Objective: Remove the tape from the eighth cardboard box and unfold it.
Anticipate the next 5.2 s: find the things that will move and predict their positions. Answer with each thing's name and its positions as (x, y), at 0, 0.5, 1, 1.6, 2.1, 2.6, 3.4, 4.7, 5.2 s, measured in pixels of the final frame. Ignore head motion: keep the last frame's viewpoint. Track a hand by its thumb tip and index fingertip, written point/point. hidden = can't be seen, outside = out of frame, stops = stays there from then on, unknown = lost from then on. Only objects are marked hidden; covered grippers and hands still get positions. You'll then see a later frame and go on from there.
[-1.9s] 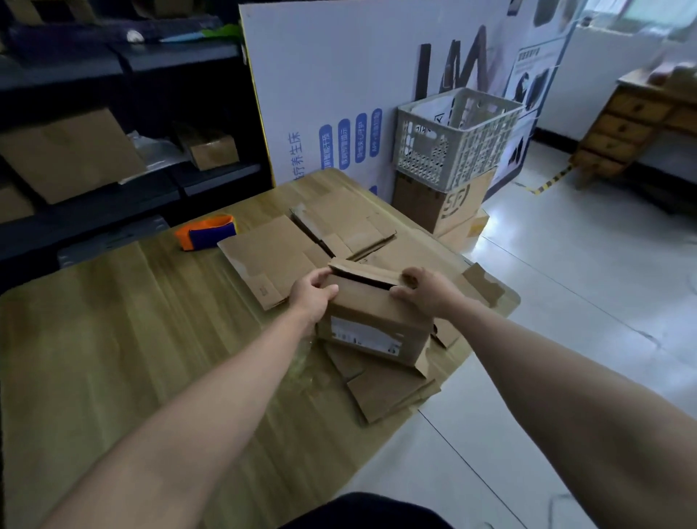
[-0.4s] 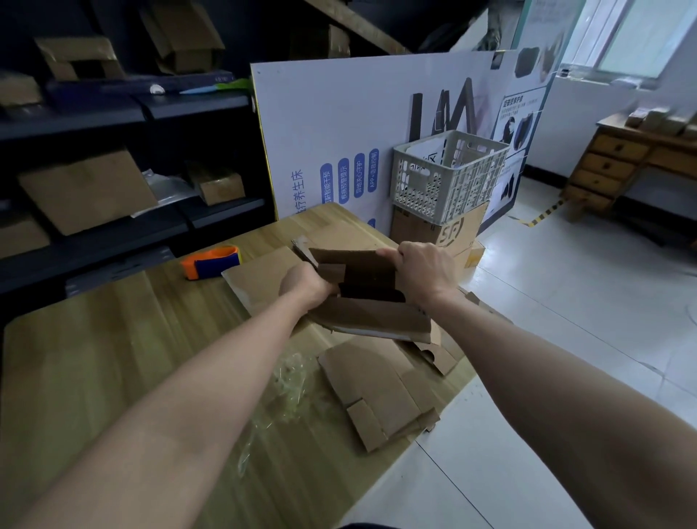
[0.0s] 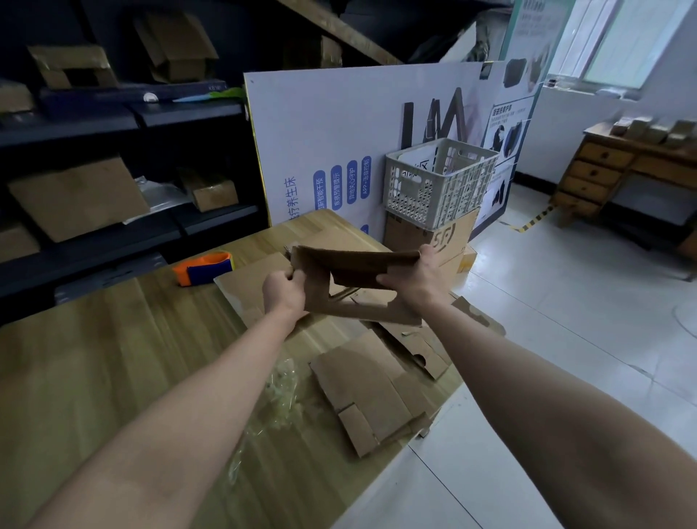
small brown cardboard box with printed code: (357, 284) (349, 281) (331, 282) (315, 322) (262, 331) (302, 254) (353, 240) (428, 318) (424, 292)
left hand: (297, 271)/(305, 285) (287, 263)/(294, 263) (279, 262)/(285, 262) (243, 282)/(255, 283) (230, 336)/(217, 342) (275, 268)/(263, 269) (334, 255)/(320, 257) (413, 332)/(378, 331) (400, 287)/(379, 305)
right hand: (379, 277)/(412, 255) (373, 272)/(397, 259) (375, 268)/(380, 257) (340, 294)/(362, 295) (299, 305)/(314, 310) (345, 243)/(352, 248) (381, 234)/(384, 235) (448, 309)/(448, 297) (444, 278)/(445, 284)

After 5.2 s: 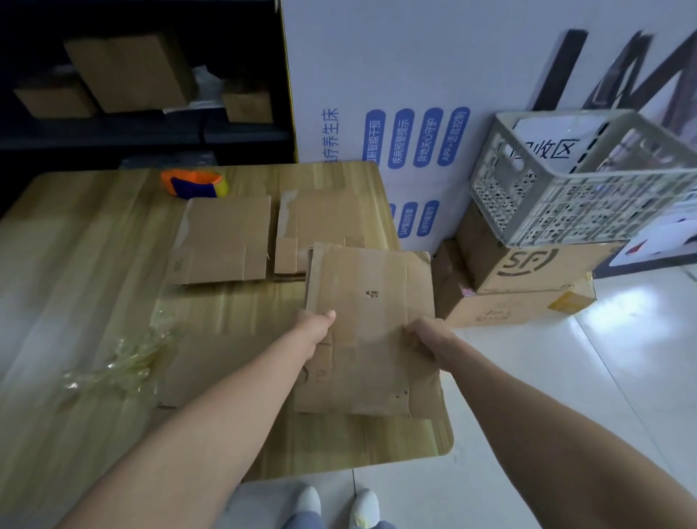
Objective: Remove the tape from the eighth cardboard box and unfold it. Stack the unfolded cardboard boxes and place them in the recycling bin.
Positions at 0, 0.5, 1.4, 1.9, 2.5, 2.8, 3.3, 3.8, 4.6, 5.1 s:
small brown cardboard box with printed code: (368, 330) (378, 246) (402, 210) (408, 212) (486, 192) (574, 171) outside outside hidden hidden
stack of flattened boxes with torn white patches: (319, 226) (319, 226) (326, 242) (330, 236) (360, 174) (431, 154) (551, 122) (641, 88) (650, 109) (642, 99)
left hand: (333, 309)/(306, 314) (315, 228)/(304, 240) (325, 252)/(277, 249) (325, 246)/(299, 246) (341, 176)/(317, 180) (407, 157)/(383, 155) (527, 125)/(497, 128) (612, 89)/(596, 97) (625, 121)/(615, 125) (619, 118)/(603, 130)
right hand: (406, 328)/(408, 335) (415, 229)/(421, 233) (430, 191)/(434, 193) (438, 191)/(441, 194) (547, 169)/(543, 174) (645, 153)/(641, 160) outside outside (680, 87)/(677, 94) (683, 80)/(655, 99)

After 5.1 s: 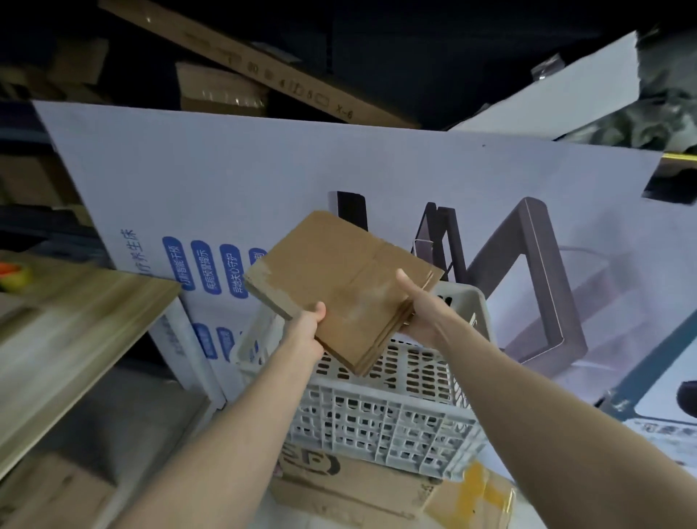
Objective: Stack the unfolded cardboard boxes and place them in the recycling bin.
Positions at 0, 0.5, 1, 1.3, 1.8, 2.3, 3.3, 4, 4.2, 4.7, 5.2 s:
stack of flattened boxes with torn white patches: (341, 287) (349, 311) (355, 351) (349, 365) (355, 378) (356, 374) (276, 343) hidden hidden hidden hidden
left hand: (326, 303)/(325, 313) (304, 299)/(293, 313) (314, 348)/(300, 352) (310, 352)/(293, 353) (321, 357)/(309, 357) (322, 356)/(317, 353) (211, 213)/(216, 193) outside outside outside outside
right hand: (389, 275)/(387, 289) (401, 295)/(406, 295) (394, 337)/(406, 347) (384, 350)/(395, 360) (390, 361)/(400, 369) (398, 359)/(399, 364) (248, 212)/(270, 178) outside outside outside outside

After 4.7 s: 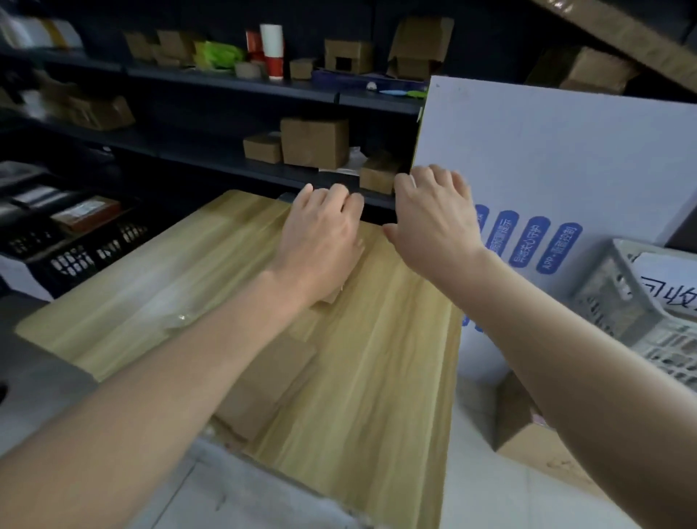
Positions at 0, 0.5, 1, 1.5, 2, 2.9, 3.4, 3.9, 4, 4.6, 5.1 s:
plain flattened cardboard box: (343, 278) (343, 278) (343, 278) (343, 278) (320, 271) (390, 280) hidden hidden hidden (321, 416) (327, 432)
small flattened box with taped corners: hidden hidden hidden hidden hidden (319, 268) hidden hidden hidden (315, 345) (325, 363)
left hand: (356, 228)/(354, 197) (280, 220)/(278, 193) (277, 245)/(278, 229) (285, 255)/(288, 242) (287, 263)/(282, 265) (305, 268)/(298, 267) unknown
right hand: (394, 213)/(403, 182) (315, 214)/(328, 194) (306, 238)/(323, 228) (323, 267)/(342, 263) (328, 268)/(340, 280) (404, 281)/(409, 289) unknown

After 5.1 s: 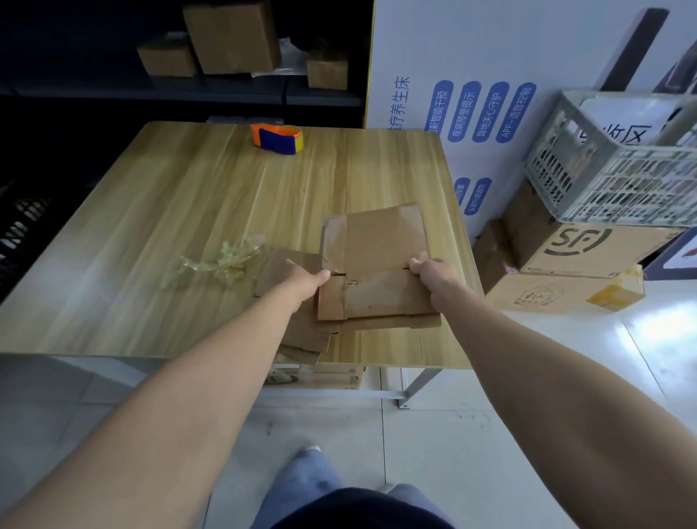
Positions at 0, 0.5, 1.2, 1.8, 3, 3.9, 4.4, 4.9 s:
plain flattened cardboard box: (387, 322) (394, 328) (406, 322) (404, 346) (688, 232) outside outside hidden
small flattened box with taped corners: (374, 262) (389, 273) (404, 265) (408, 286) outside outside outside hidden
small stack of flattened cardboard boxes: (292, 305) (298, 305) (301, 307) (315, 309) (567, 113) (686, 58) (679, 63) (676, 98)
left hand: (326, 274)/(282, 264) (288, 306)/(253, 292) (276, 305)/(251, 285) (304, 304)/(282, 300) (577, 108)/(546, 109) outside/(675, 55) outside/(672, 64) outside/(672, 90)
right hand: (409, 258)/(416, 266) (424, 268)/(434, 279) (440, 261)/(447, 266) (444, 287)/(453, 297) outside outside outside outside

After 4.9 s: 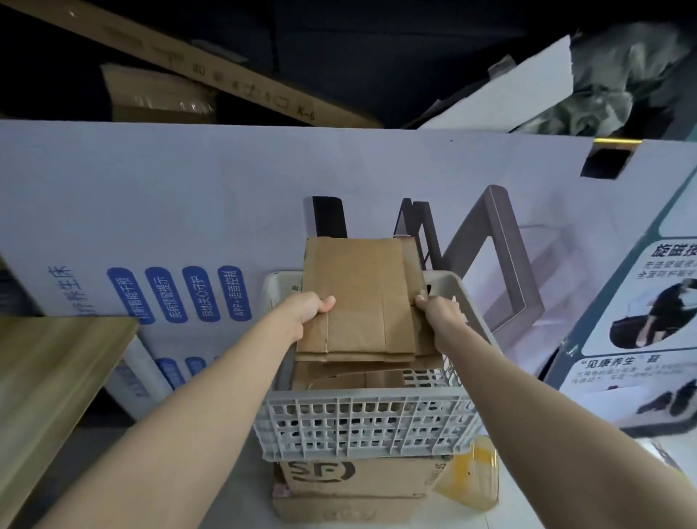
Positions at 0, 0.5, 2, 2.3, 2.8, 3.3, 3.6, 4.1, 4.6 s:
small stack of flattened cardboard boxes: (357, 300) (367, 298) (362, 310) (359, 324) (346, 352) (346, 362) (347, 363) (348, 363) (347, 357)
left hand: (336, 299)/(321, 303) (347, 295)/(318, 309) (321, 304)/(284, 318) (333, 321)/(318, 328) (324, 342)/(301, 350) (325, 356)/(305, 359) (322, 358)/(305, 359) (323, 357)/(305, 357) (325, 350)/(306, 349)
right hand: (418, 296)/(422, 301) (414, 287)/(401, 293) (396, 293)/(398, 287) (389, 307)/(397, 309) (372, 336)/(389, 339) (370, 346)/(386, 348) stops

